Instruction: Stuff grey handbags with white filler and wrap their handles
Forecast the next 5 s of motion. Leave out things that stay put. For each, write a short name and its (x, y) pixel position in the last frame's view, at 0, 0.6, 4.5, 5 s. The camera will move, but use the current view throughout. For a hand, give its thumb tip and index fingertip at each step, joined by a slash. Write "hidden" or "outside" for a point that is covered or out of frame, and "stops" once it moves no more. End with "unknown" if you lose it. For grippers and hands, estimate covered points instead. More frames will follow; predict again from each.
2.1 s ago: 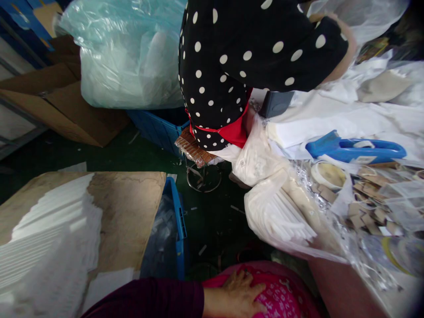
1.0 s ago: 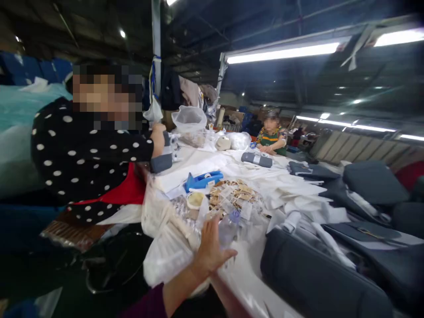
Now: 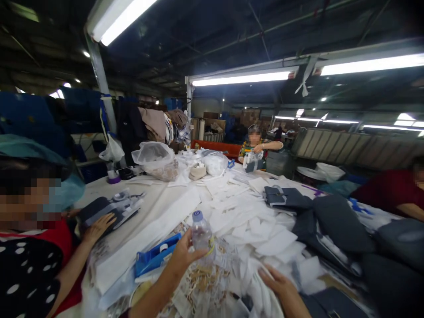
clear plastic bottle: (201, 235) (230, 214) hidden (244, 158)
left hand: (207, 248)/(203, 229) (227, 219)/(226, 201) unknown
right hand: (258, 257)/(252, 253) (237, 203)/(237, 203) unknown

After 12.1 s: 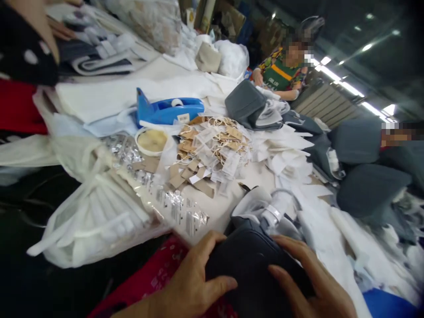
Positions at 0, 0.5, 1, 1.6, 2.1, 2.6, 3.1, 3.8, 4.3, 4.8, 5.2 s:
grey handbag with white-wrapped handles: (255, 265) (244, 245) (251, 259) (293, 293) (326, 307) (328, 308) (288, 285) (291, 290) (277, 285) (287, 293) (277, 289)
left hand: (235, 284)/(232, 249) (237, 265)/(239, 232) (235, 226)/(241, 217) (262, 245)/(247, 227) unknown

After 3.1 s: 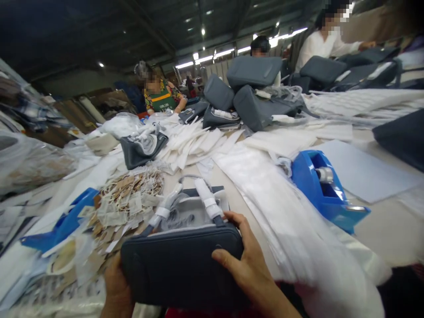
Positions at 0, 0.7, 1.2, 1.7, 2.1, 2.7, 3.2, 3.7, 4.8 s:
grey handbag with white-wrapped handles: (182, 258) (181, 261) (181, 264) (176, 267) (182, 267) (187, 260) (191, 255) (192, 255) (186, 262)
left hand: (133, 238)/(143, 232) (145, 243)/(150, 243) (150, 243)/(146, 245) (148, 244)/(146, 246) (163, 227)/(157, 224) (164, 214)/(163, 215) (164, 212)/(165, 214) (164, 217)/(162, 218) (170, 221)/(168, 203)
right hand: (217, 251)/(226, 216) (207, 235)/(220, 210) (216, 235)/(222, 221) (176, 256)/(165, 241) (167, 254)/(161, 239) (168, 220)/(176, 211) (170, 213)/(167, 211) (174, 215)/(176, 215) (184, 235)/(180, 230)

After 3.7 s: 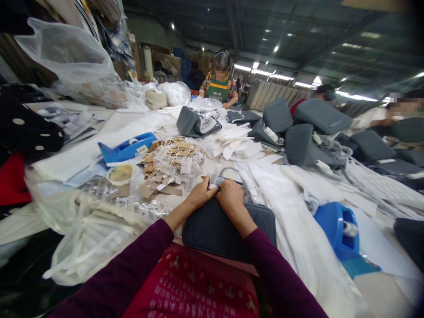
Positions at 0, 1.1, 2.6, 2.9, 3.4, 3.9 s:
left hand: (216, 187)/(212, 187) (226, 193)/(231, 180) (230, 197)/(238, 187) (232, 195)/(236, 185) (234, 193)/(237, 188) (240, 181)/(241, 182)
right hand: (224, 190)/(221, 190) (231, 208)/(226, 203) (241, 201)/(237, 188) (239, 200)/(237, 187) stops

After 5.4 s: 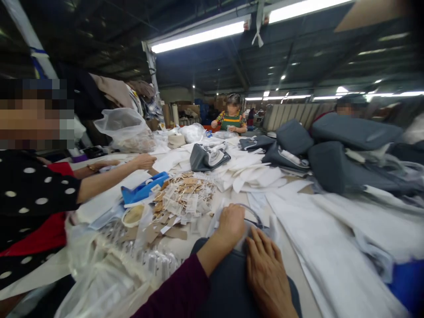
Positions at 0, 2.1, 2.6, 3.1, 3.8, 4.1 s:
brown hang tag with string: hidden (175, 184) (177, 170) (236, 192) (255, 213) (261, 214)
right hand: (252, 254)/(246, 240) (177, 180)/(176, 183) (181, 154)/(184, 156) (238, 155)/(246, 159) (259, 219)/(261, 210) (263, 218)/(259, 213)

